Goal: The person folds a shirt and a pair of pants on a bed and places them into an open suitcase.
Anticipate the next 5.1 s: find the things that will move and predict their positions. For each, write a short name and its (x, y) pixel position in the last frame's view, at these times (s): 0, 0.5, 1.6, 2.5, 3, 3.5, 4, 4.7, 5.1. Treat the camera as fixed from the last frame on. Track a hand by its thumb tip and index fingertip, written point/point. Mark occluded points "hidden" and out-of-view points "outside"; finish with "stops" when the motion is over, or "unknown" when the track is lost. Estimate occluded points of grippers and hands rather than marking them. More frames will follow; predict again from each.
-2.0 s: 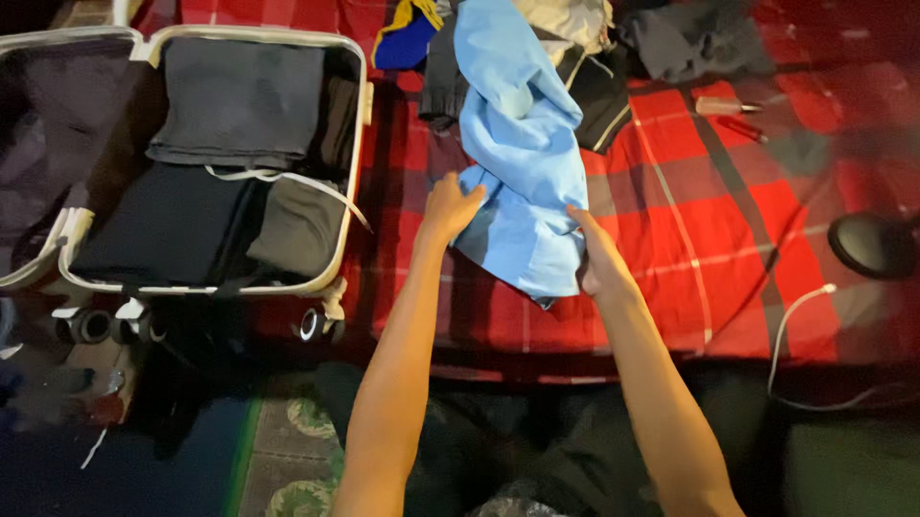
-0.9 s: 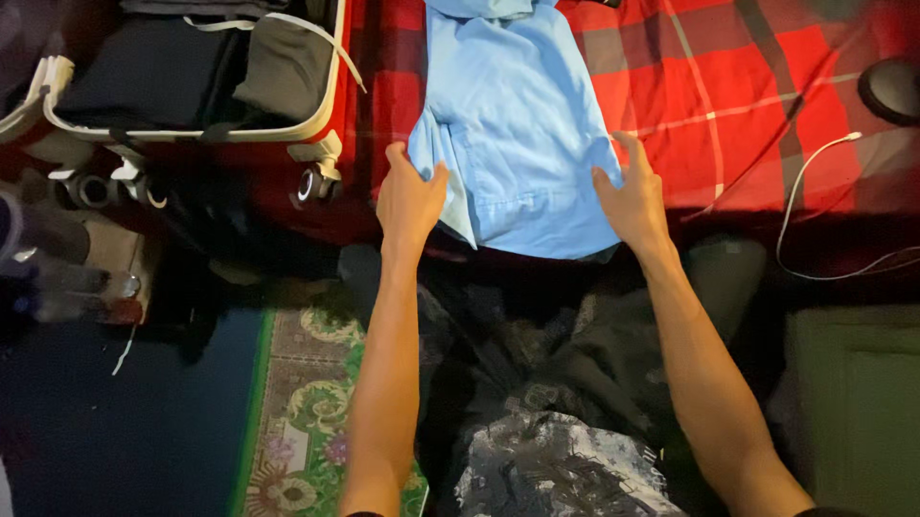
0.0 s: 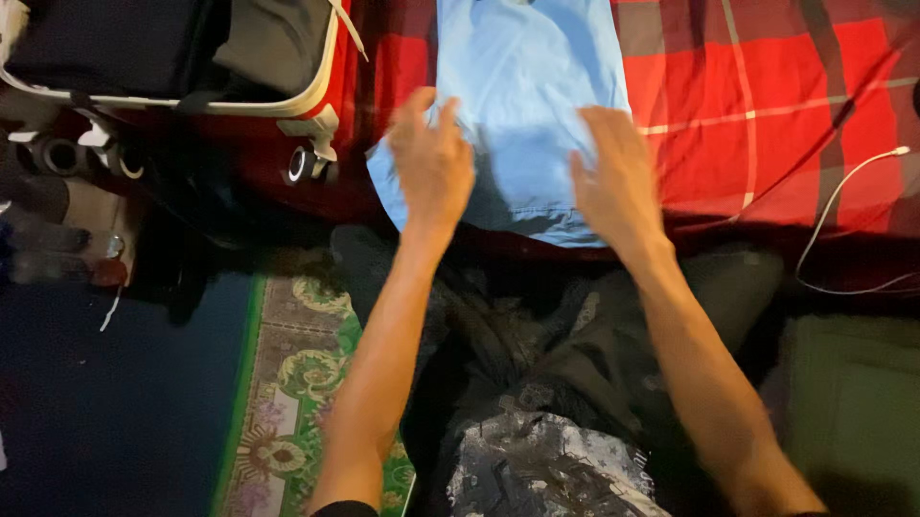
light blue shirt: (525, 112) (520, 112) (520, 38) (519, 43) (514, 36) (517, 61) (514, 52) (519, 75) (525, 76)
left hand: (457, 140)/(451, 103) (506, 109)/(479, 64) (484, 28)/outside (474, 22)/outside (502, 96)/(499, 51) (505, 79)/(477, 35) (524, 140)/(514, 95) (497, 212)/(483, 136) (437, 189)/(418, 156)
right hand: (577, 156)/(582, 115) (520, 112)/(517, 72) outside (546, 30)/outside (514, 113)/(511, 66) (556, 63)/(580, 18) (528, 140)/(527, 108) (558, 192)/(577, 134) (588, 224)/(590, 158)

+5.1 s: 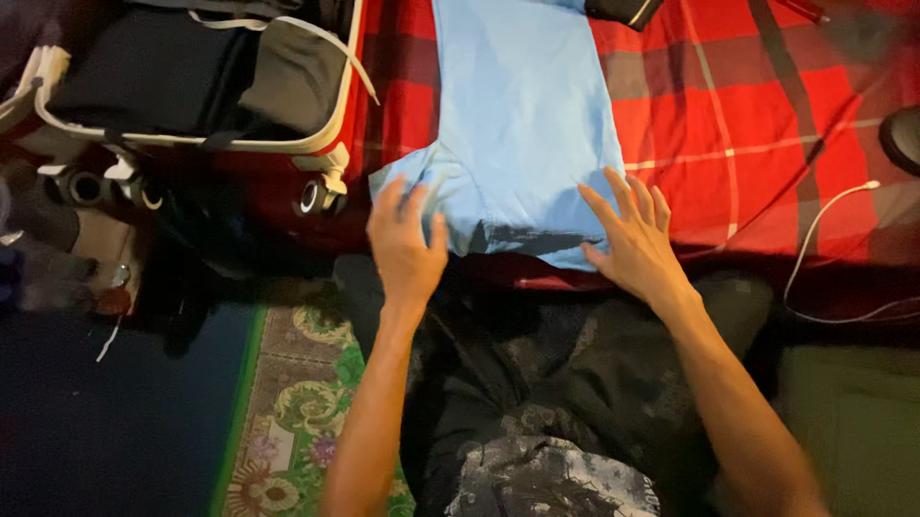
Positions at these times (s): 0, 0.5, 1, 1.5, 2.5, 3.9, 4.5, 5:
light blue shirt: (520, 112) (517, 142) (509, 152) (513, 154) (523, 141) (524, 113) (517, 112) (511, 116)
left hand: (439, 215)/(422, 184) (412, 225)/(391, 216) (379, 231)/(364, 224) (391, 236)/(374, 234) (539, 250)/(538, 231) (494, 156)/(487, 125) (491, 143)/(473, 113) (482, 118)/(457, 76)
right hand: (583, 247)/(582, 185) (413, 194)/(379, 153) (371, 166)/(365, 162) (399, 173)/(375, 164) (535, 151)/(517, 150) (520, 208)/(525, 163) (519, 175)/(521, 137) (530, 99)/(532, 64)

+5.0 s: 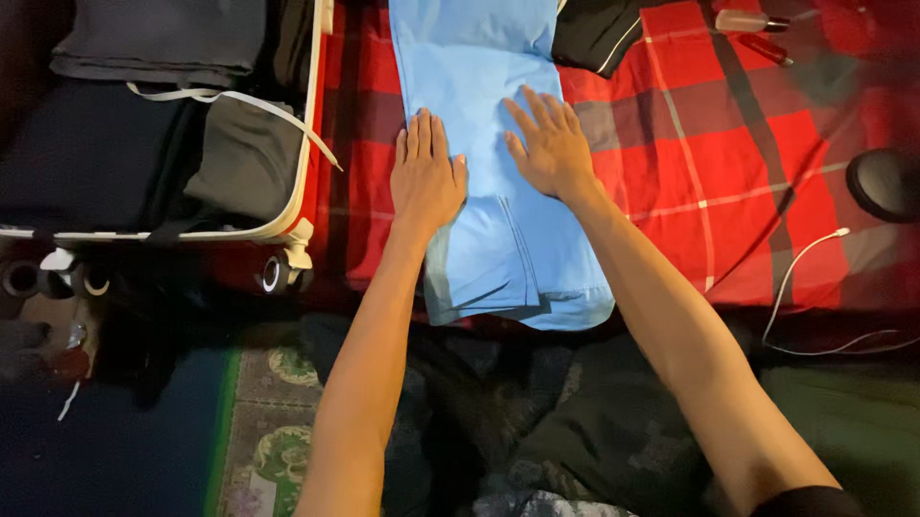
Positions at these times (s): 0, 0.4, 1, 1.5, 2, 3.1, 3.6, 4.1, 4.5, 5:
light blue shirt: (492, 155) (495, 151) (513, 163) (507, 168) (520, 135) (495, 123) (485, 124) (500, 121) (501, 122) (512, 178)
left hand: (461, 159)/(433, 117) (450, 176)/(447, 144) (422, 249)/(449, 216) (439, 263)/(473, 247) (459, 171)/(436, 177) (414, 170)/(384, 148) (478, 185)/(459, 146) (439, 182)/(413, 151) (445, 184)/(416, 190) (457, 249)/(429, 252)
right hand: (510, 137)/(510, 101) (549, 168)/(547, 131) (621, 237)/(599, 213) (606, 241)/(572, 224) (623, 171)/(604, 168) (602, 143)/(616, 114) (484, 182)/(482, 145) (564, 151)/(587, 109) (573, 193)/(600, 149) (586, 266)/(610, 222)

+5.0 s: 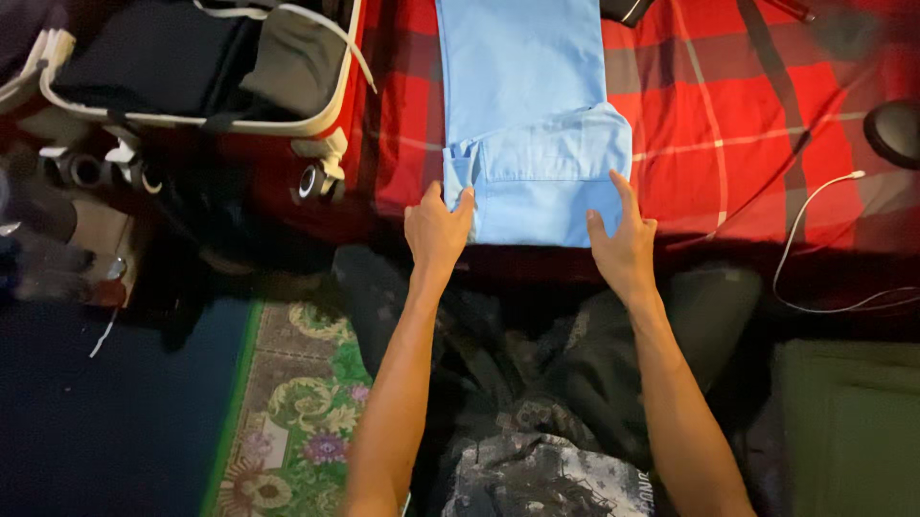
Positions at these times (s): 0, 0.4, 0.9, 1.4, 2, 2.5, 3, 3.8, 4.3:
light blue shirt: (529, 124) (526, 120) (522, 107) (519, 106) (523, 126) (526, 122) (521, 118) (530, 103) (532, 110)
left hand: (471, 189)/(444, 194) (515, 184)/(510, 147) (506, 175)/(497, 135) (505, 141)/(494, 97) (508, 78)/(493, 34) (488, 45)/(468, 7) (441, 77)/(433, 41) (517, 189)/(515, 152) (457, 189)/(463, 150)
right hand: (592, 214)/(617, 173) (535, 201)/(536, 160) (539, 172)/(562, 127) (512, 144)/(508, 106) (513, 75)/(506, 37) (535, 52)/(533, 14) (592, 82)/(588, 49) (518, 186)/(512, 148) (563, 183)/(574, 142)

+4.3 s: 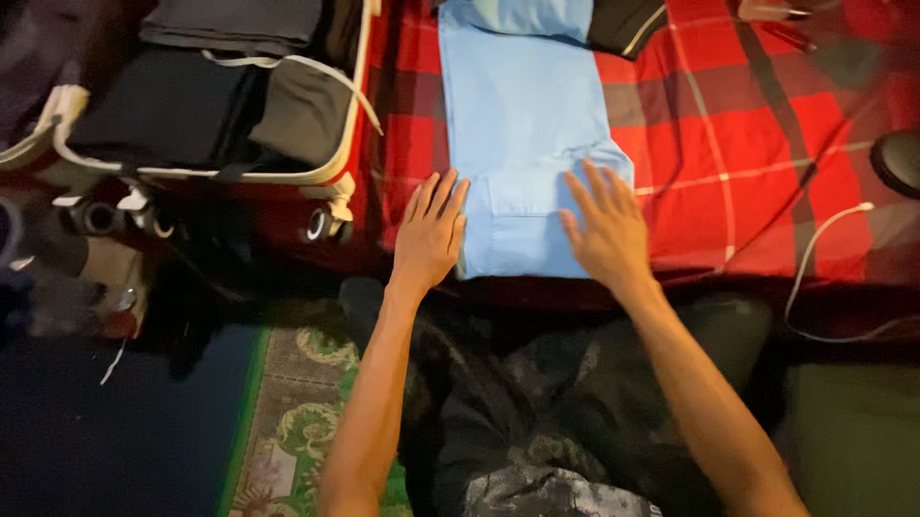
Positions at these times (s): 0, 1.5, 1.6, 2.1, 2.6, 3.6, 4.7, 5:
light blue shirt: (529, 144) (544, 132) (541, 129) (532, 132) (530, 140) (534, 138) (529, 140) (521, 142)
left hand: (457, 223)/(461, 185) (475, 177)/(471, 182) (477, 173)/(468, 187) (469, 192)/(454, 211) (463, 202)/(450, 222) (520, 195)/(498, 154) (525, 218)/(511, 171) (521, 219)/(496, 168)
right hand: (563, 214)/(572, 174) (630, 155)/(625, 161) (624, 157)/(625, 159) (627, 184)/(643, 158) (627, 200)/(627, 190) (535, 202)/(554, 160) (528, 220)/(524, 176) (534, 203)/(544, 160)

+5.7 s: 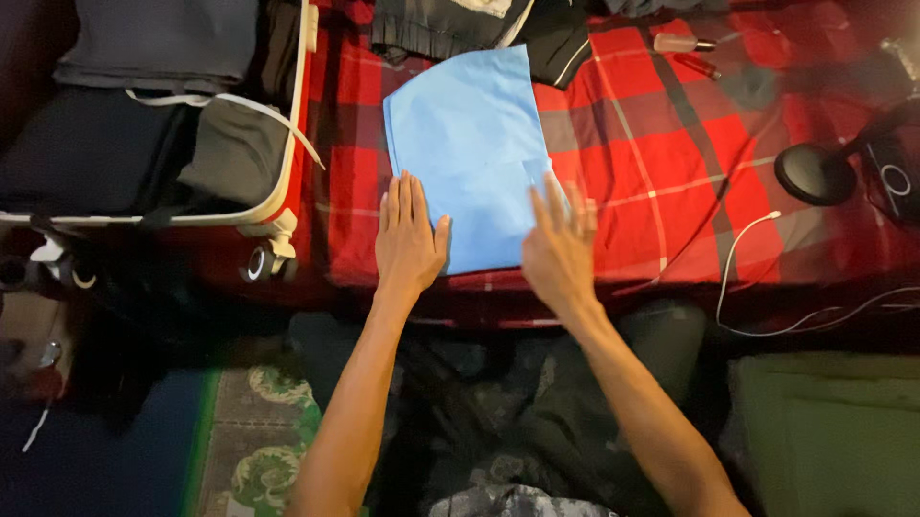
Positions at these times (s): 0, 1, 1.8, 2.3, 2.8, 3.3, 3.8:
light blue shirt: (474, 161) (473, 161) (482, 157) (503, 170) (483, 174) (473, 176) (474, 173)
left hand: (447, 219)/(412, 181) (425, 261)/(408, 211) (408, 246)/(430, 210) (416, 186)/(412, 176) (416, 178)/(406, 189) (410, 180)/(401, 195) (395, 175)/(377, 160)
right hand: (531, 234)/(537, 190) (541, 241)/(539, 201) (576, 227)/(565, 198) (589, 155)/(607, 120) (541, 167)/(553, 132) (543, 164)/(547, 132) (561, 169)/(561, 127)

